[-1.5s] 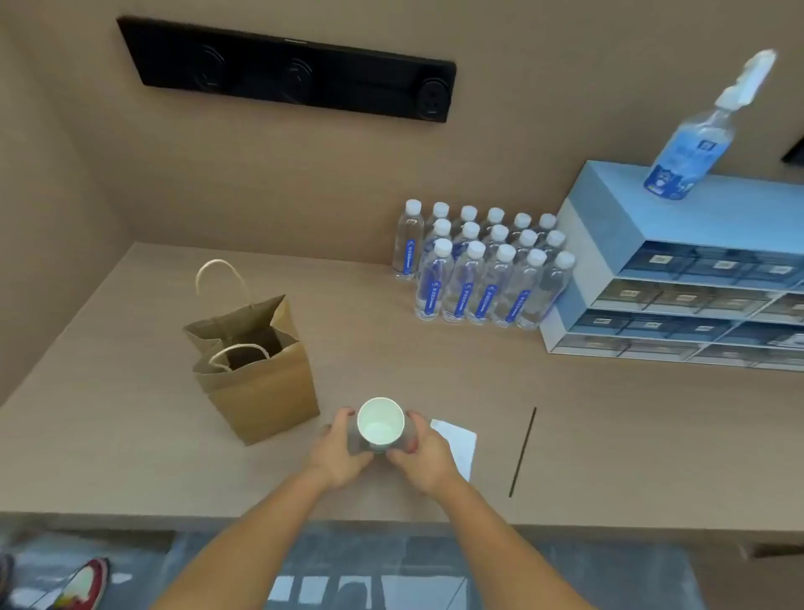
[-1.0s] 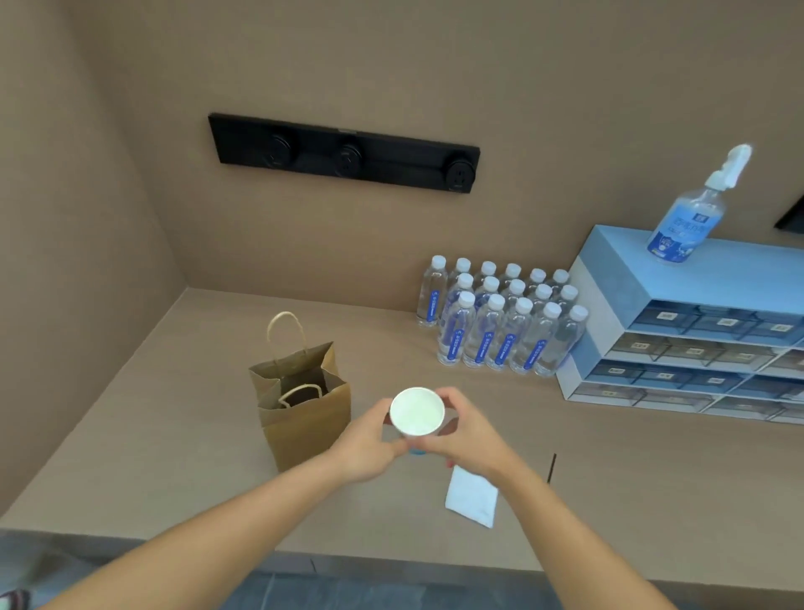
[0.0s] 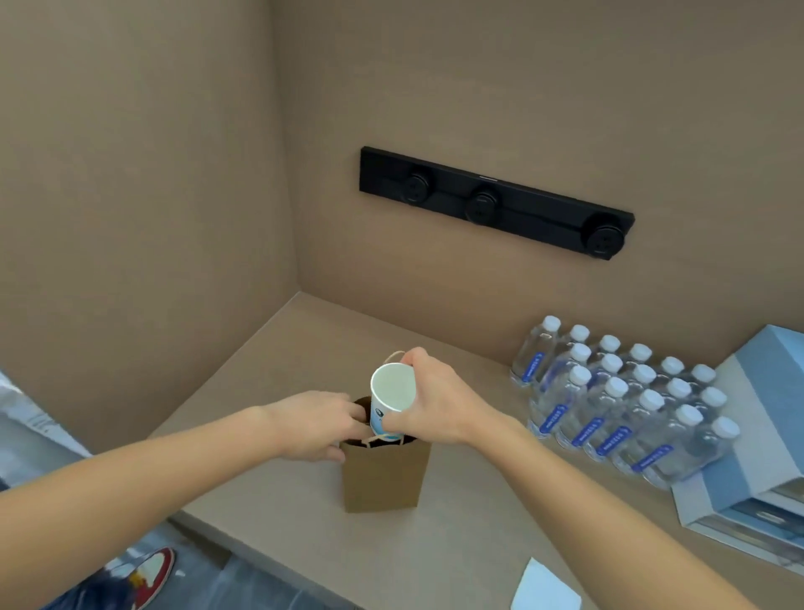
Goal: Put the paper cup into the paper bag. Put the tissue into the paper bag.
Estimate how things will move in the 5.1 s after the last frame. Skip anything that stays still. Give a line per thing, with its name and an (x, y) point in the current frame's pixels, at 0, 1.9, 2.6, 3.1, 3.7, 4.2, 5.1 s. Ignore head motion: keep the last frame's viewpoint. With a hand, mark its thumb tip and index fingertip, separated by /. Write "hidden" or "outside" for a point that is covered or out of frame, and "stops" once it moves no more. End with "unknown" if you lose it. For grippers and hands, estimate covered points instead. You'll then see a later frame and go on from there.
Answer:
white and blue paper cup: (392, 399) hidden (348, 460) stops
white tissue: (545, 590) (545, 590) (545, 590) (538, 587) (413, 415) (391, 429) (362, 448)
left hand: (341, 457)/(372, 435) (334, 457)/(332, 435) (332, 452)/(320, 411) (324, 447)/(317, 423) (328, 445)/(318, 417) stops
right hand: (384, 420)/(401, 377) (343, 461)/(353, 456) (506, 487)/(506, 474) (520, 591)/(535, 560) (405, 408)/(397, 388) (368, 432)/(371, 426) (562, 585)/(579, 585)

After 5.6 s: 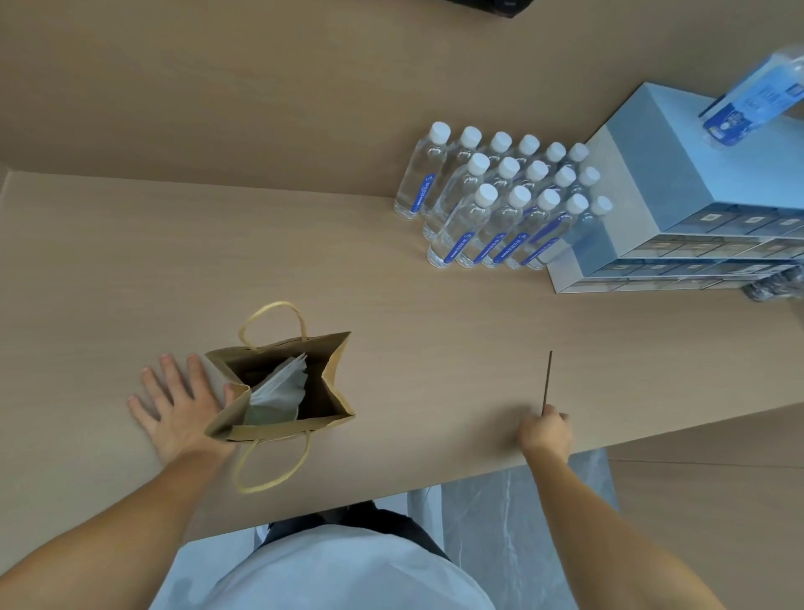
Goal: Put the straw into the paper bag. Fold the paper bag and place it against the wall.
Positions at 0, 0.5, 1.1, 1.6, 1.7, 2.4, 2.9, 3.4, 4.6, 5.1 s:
thin dark straw: (546, 389) (526, 375) (390, 399) (315, 367) (283, 363) hidden hidden (265, 402) hidden hidden
brown paper bag: (283, 387) (283, 387) (283, 387) (283, 387) (283, 387) (283, 387) (283, 387) (283, 387) (282, 415) (288, 410)
left hand: (222, 396)/(183, 369) (209, 400)/(163, 372) (221, 392)/(189, 375) (229, 381)/(189, 356) (232, 385)/(189, 356) (229, 382)/(188, 356) (226, 382)/(187, 357) (224, 379)/(188, 356) (197, 413)/(242, 399) (264, 414)/(253, 381)
right hand: (535, 417)/(542, 417) (524, 407)/(528, 415) (423, 409)/(417, 408) (335, 345)/(329, 362) (287, 354)/(302, 377) (271, 361)/(284, 373) (282, 380)/(273, 381) (305, 351)/(293, 363) (347, 383)/(338, 381) (302, 411)/(298, 397)

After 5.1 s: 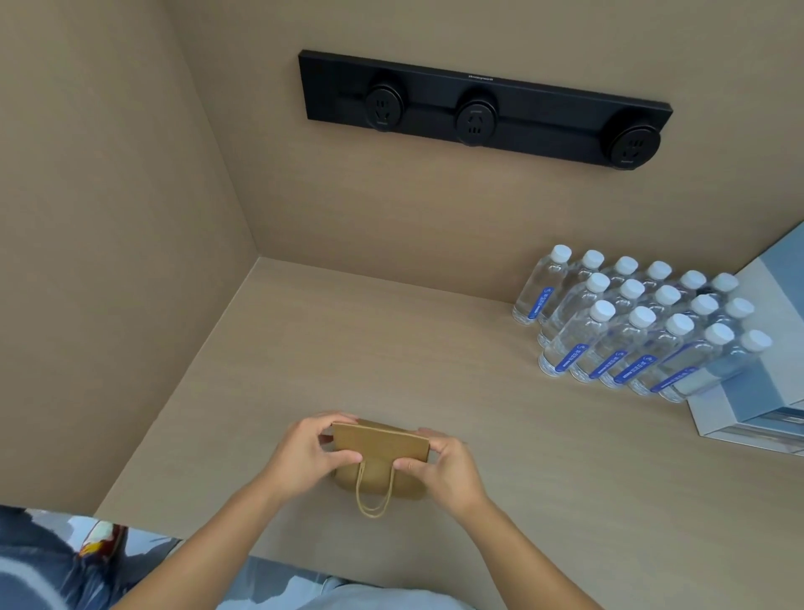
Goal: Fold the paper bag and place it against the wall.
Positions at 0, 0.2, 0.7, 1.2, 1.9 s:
brown paper bag: (381, 459) (383, 457) (402, 434) (438, 305) (439, 277)
left hand: (361, 459)/(360, 428) (360, 459)/(357, 420) (385, 431)/(380, 395) (424, 299)/(423, 270) (426, 275)/(415, 259)
right hand: (391, 466)/(392, 449) (395, 463)/(396, 448) (415, 446)/(413, 431) (448, 310)/(448, 297) (451, 285)/(457, 270)

